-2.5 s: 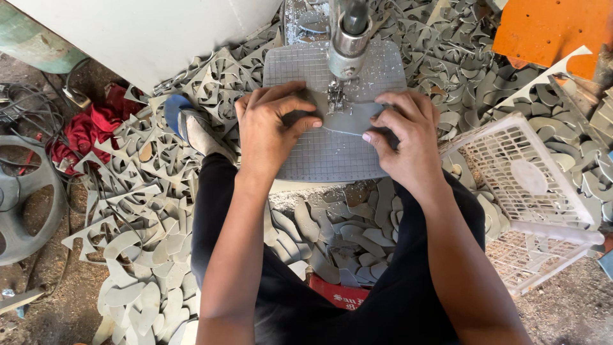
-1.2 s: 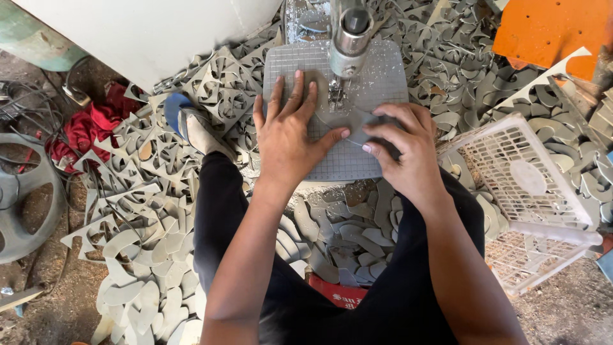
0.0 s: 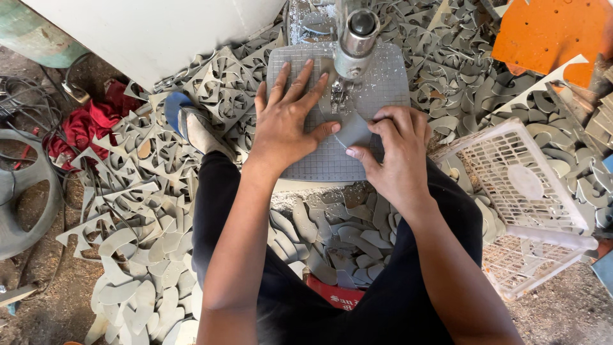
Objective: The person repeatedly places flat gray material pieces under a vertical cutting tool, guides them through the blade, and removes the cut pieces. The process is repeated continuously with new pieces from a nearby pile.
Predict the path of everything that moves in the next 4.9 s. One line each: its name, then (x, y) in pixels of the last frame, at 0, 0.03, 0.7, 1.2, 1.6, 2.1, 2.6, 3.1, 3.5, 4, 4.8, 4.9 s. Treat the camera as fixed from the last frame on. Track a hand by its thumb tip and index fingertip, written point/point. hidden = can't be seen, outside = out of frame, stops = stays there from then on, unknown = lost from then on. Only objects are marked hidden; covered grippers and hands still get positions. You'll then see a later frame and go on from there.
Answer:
flat gray curved piece: (339, 114) (339, 114) (339, 115) (339, 116) (335, 117) (340, 127) (340, 124) (339, 117) (340, 113) (340, 107) (339, 101) (339, 100)
left hand: (339, 135)/(326, 76) (339, 135)/(326, 76) (335, 128)/(329, 79) (333, 121)/(331, 81) (329, 112)/(333, 79) (340, 150)/(324, 101) (340, 146)/(324, 99) (336, 141)/(323, 100) (335, 139)/(322, 101) (334, 135)/(321, 100) (331, 131)/(319, 100) (330, 130)/(319, 99)
right hand: (348, 153)/(370, 131) (348, 153)/(370, 132) (337, 153)/(365, 135) (331, 149)/(362, 134) (324, 145)/(357, 132) (340, 157)/(362, 124) (367, 124)/(361, 92) stops

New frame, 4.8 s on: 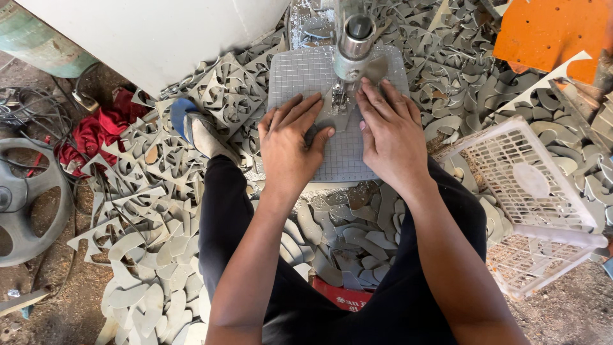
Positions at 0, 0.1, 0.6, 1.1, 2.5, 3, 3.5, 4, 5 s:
flat gray curved piece: (340, 103) (340, 103) (340, 99) (340, 95) (344, 86) (348, 83) (351, 80) (333, 54) (368, 182)
left hand: (332, 133)/(321, 102) (332, 132)/(320, 102) (330, 129)/(319, 100) (330, 126)/(319, 97) (328, 117)/(319, 89) (327, 114)/(324, 86) (328, 108)/(332, 88) (315, 90)/(311, 68) (332, 226)/(328, 223)
right hand: (369, 125)/(362, 94) (369, 125)/(361, 95) (368, 124)/(362, 91) (368, 124)/(364, 91) (366, 122)/(365, 91) (365, 121)/(366, 91) (365, 118)/(368, 88) (371, 117)/(374, 103) (403, 226)/(392, 205)

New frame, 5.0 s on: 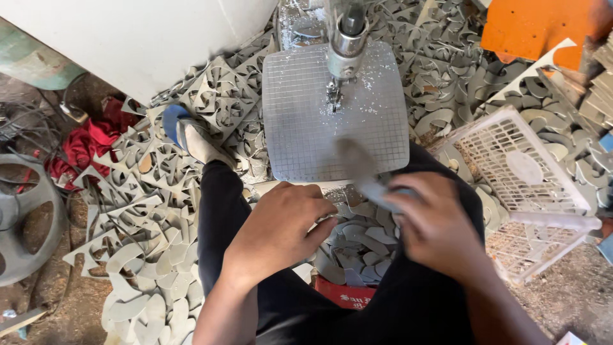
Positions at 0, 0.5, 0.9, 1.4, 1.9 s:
flat gray curved piece: hidden hidden hidden (338, 248) (338, 142)
left hand: (332, 224)/(327, 221) (341, 235)/(341, 226) (327, 227)/(304, 183) (351, 236)/(342, 231) (318, 140)/(320, 154)
right hand: (402, 220)/(390, 200) (412, 146)/(429, 110) (382, 131)/(387, 101) (375, 135)/(379, 112) (366, 164)/(372, 131)

